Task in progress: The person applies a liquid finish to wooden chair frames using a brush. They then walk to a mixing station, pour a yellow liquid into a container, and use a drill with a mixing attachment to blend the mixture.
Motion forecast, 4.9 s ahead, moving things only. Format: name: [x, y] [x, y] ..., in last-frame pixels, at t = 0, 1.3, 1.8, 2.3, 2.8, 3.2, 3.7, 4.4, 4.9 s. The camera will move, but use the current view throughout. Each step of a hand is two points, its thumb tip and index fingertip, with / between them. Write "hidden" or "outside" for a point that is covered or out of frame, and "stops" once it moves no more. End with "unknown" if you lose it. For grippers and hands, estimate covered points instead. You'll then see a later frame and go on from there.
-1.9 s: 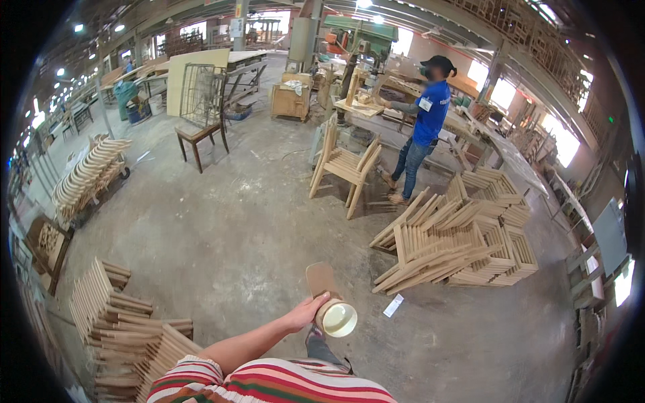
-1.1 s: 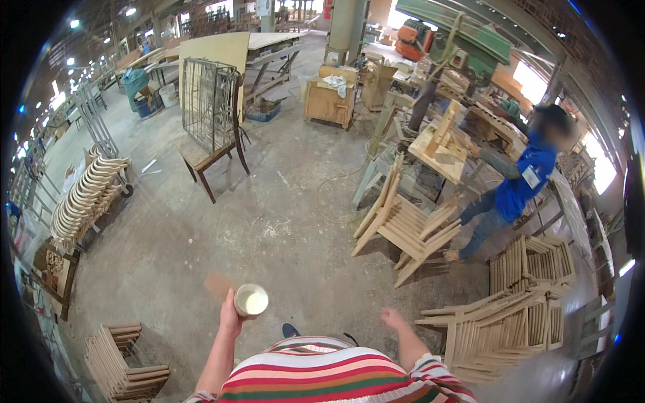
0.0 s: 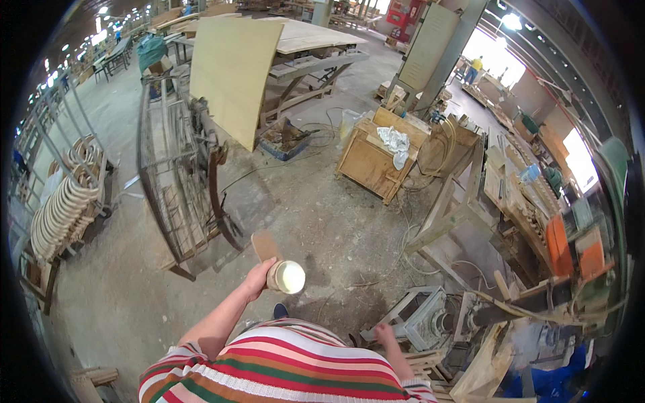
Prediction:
round mixing cup: [287, 277] [304, 82] [336, 60] [361, 64] [373, 51] [377, 60] [389, 66] [436, 89] [450, 104]
flat rounded wooden piece: [265, 245] [296, 71] [332, 52] [357, 57] [368, 46] [374, 54] [387, 60] [438, 85] [453, 99]
left hand: [265, 259]/[274, 265] [299, 74]/[303, 79] [333, 53]/[336, 59] [358, 57]/[361, 64] [371, 47]/[375, 51] [376, 56]/[379, 60] [390, 62]/[391, 66] [438, 87]/[438, 91] [453, 102]/[452, 106]
right hand: [362, 326]/[361, 327] [344, 148]/[344, 151] [348, 84]/[348, 88] [358, 87]/[357, 88] [368, 80]/[368, 83] [376, 81]/[376, 83] [402, 90]/[402, 92] [437, 115]/[437, 118] [448, 130]/[445, 129]

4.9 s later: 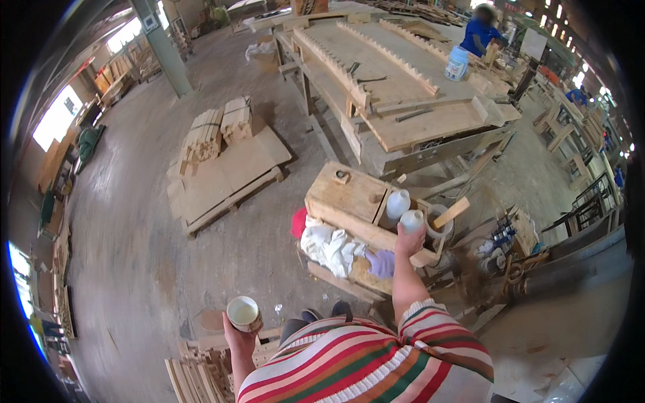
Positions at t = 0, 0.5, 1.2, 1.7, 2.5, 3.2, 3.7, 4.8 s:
round mixing cup: [244, 314] [249, 221] [305, 184] [314, 202] [305, 204] [302, 206] stops
flat rounded wooden piece: [209, 321] [221, 209] [293, 156] [305, 174] [297, 176] stops
plastic bottle of yellow liquid: [411, 223] [413, 214] [347, 169] [312, 160] [295, 163] [297, 171] [302, 174] [312, 187]
left hand: [224, 313]/[238, 305] [236, 208]/[254, 212] [298, 164]/[312, 176] [310, 181]/[322, 194] [301, 182]/[313, 196] [298, 184]/[311, 198] stops
right hand: [401, 223]/[426, 222] [410, 217]/[439, 221] [363, 207]/[375, 158] [324, 169]/[338, 147] [292, 166]/[312, 146] [284, 172]/[307, 150] [287, 170]/[305, 148] [294, 175]/[302, 151]

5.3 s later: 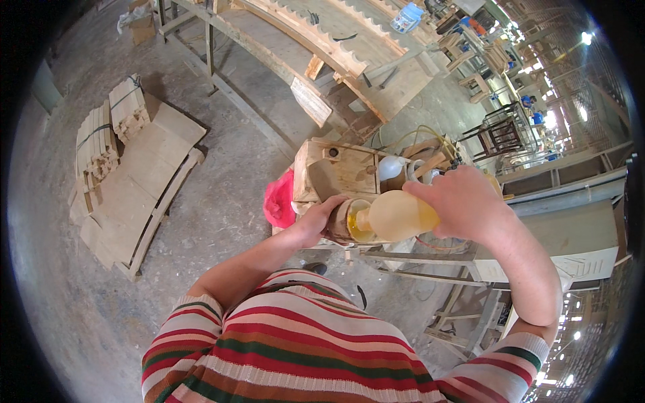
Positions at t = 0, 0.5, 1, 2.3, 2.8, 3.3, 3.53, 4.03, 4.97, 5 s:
round mixing cup: [352, 221] [354, 226] [360, 221] [319, 213] [292, 224] [324, 190] [330, 188] [324, 194] [331, 202] [331, 201]
flat rounded wooden piece: [324, 179] [331, 181] [338, 183] [297, 189] [267, 203] [292, 169] [291, 165] [282, 174] [291, 178] [291, 178]
plastic bottle of yellow liquid: [402, 216] [400, 228] [421, 236] [403, 183] stops
whitish plastic bottle: [390, 167] [390, 167] [390, 167] [393, 167] [407, 160] [450, 149] [410, 169] [388, 186] [395, 188] [396, 188]
left hand: [341, 197]/[353, 201] [345, 200]/[354, 203] [354, 196]/[360, 202] [310, 197]/[321, 201] [282, 209]/[295, 209] [315, 176]/[331, 177] [312, 172]/[330, 174] [305, 179]/[321, 180] [312, 185]/[325, 184] [313, 185]/[326, 185]
right hand: [443, 224]/[423, 194] [433, 249]/[411, 205] [435, 256]/[404, 224] [373, 176]/[393, 176] [393, 158]/[418, 158] [438, 174]/[465, 146] [425, 194]/[427, 149] [421, 201]/[397, 161] [428, 208]/[409, 163] [428, 208]/[410, 163]

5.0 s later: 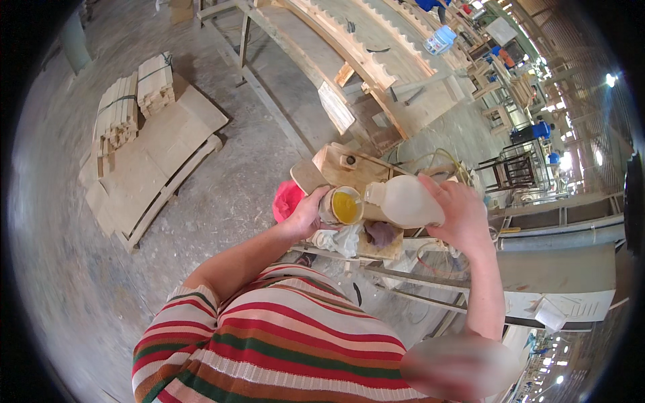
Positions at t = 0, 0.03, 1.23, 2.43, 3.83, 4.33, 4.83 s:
round mixing cup: [343, 207] [343, 206] [347, 176] [349, 183] [382, 283] [427, 352] [486, 351]
flat rounded wooden piece: [307, 177] [308, 177] [300, 177] [319, 172] [392, 257] [442, 340] [491, 337]
whitish plastic bottle: [408, 201] [409, 201] [385, 210] [419, 206] [405, 182] stops
left hand: [327, 187]/[340, 189] [328, 187]/[340, 190] [321, 170]/[326, 157] [336, 174]/[353, 173] [392, 268]/[393, 281] [436, 347]/[432, 355] [490, 343]/[490, 348]
right hand: [437, 225]/[425, 178] [437, 226]/[427, 178] [396, 241]/[408, 195] [408, 215]/[421, 200] [338, 344]/[340, 344] [350, 372]/[347, 372] [379, 382]/[375, 381]

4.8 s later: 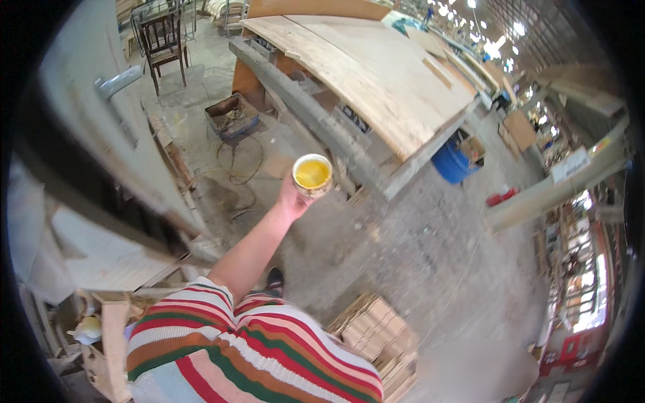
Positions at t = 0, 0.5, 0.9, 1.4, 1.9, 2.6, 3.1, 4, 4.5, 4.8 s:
round mixing cup: [312, 175] [241, 98] [203, 131] [179, 114] [172, 69] [186, 39] [187, 31] [189, 70] [203, 87] [204, 89]
flat rounded wooden piece: [278, 165] [212, 109] [180, 145] [157, 121] [157, 70] [176, 36] [188, 26] [200, 66] [212, 82] [213, 82]
left hand: [295, 164]/[311, 161] [233, 96]/[240, 94] [189, 134]/[196, 129] [166, 115]/[175, 112] [163, 69]/[168, 66] [180, 36]/[187, 37] [189, 27]/[193, 31] [198, 68]/[196, 73] [210, 83]/[210, 88] [210, 85]/[211, 89]
right hand: [332, 334]/[331, 334] [340, 237]/[341, 238] [280, 149]/[278, 147] [232, 123]/[232, 124] [212, 93]/[213, 95] [209, 71]/[210, 73] [210, 77]/[210, 82] [204, 112]/[204, 119] [226, 125]/[218, 133] [226, 123]/[224, 128]

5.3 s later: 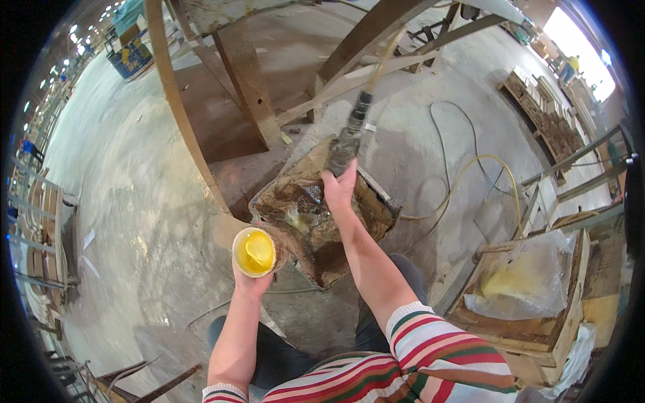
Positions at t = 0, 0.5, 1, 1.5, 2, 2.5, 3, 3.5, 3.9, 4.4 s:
round mixing cup: [256, 252] [276, 240] [350, 129] [382, 112] [378, 118] [376, 135] [295, 186] [291, 233] [296, 232] [299, 232]
flat rounded wooden piece: [228, 232] [243, 225] [309, 105] [336, 83] [328, 84] [335, 88] [251, 175] [253, 235] [258, 235] [262, 233]
pneumatic drill with mixing attachment: [346, 147] [355, 156] [350, 167] [346, 164] [343, 165] [344, 172] [400, 157] [441, 147] [395, 152] [374, 158]
left hand: [245, 237]/[260, 225] [261, 223]/[278, 216] [325, 107]/[346, 103] [351, 82]/[368, 87] [349, 86]/[366, 91] [357, 96]/[376, 105] [265, 176]/[282, 167] [266, 229]/[273, 222] [266, 230]/[277, 220] [272, 228]/[286, 219]
right hand: [329, 169]/[345, 154] [348, 172]/[360, 165] [337, 175]/[349, 165] [331, 182]/[340, 170] [335, 174]/[346, 162] [338, 182]/[339, 160] [377, 156]/[383, 152] [448, 126]/[431, 111] [377, 143]/[370, 123] [350, 160]/[345, 148]

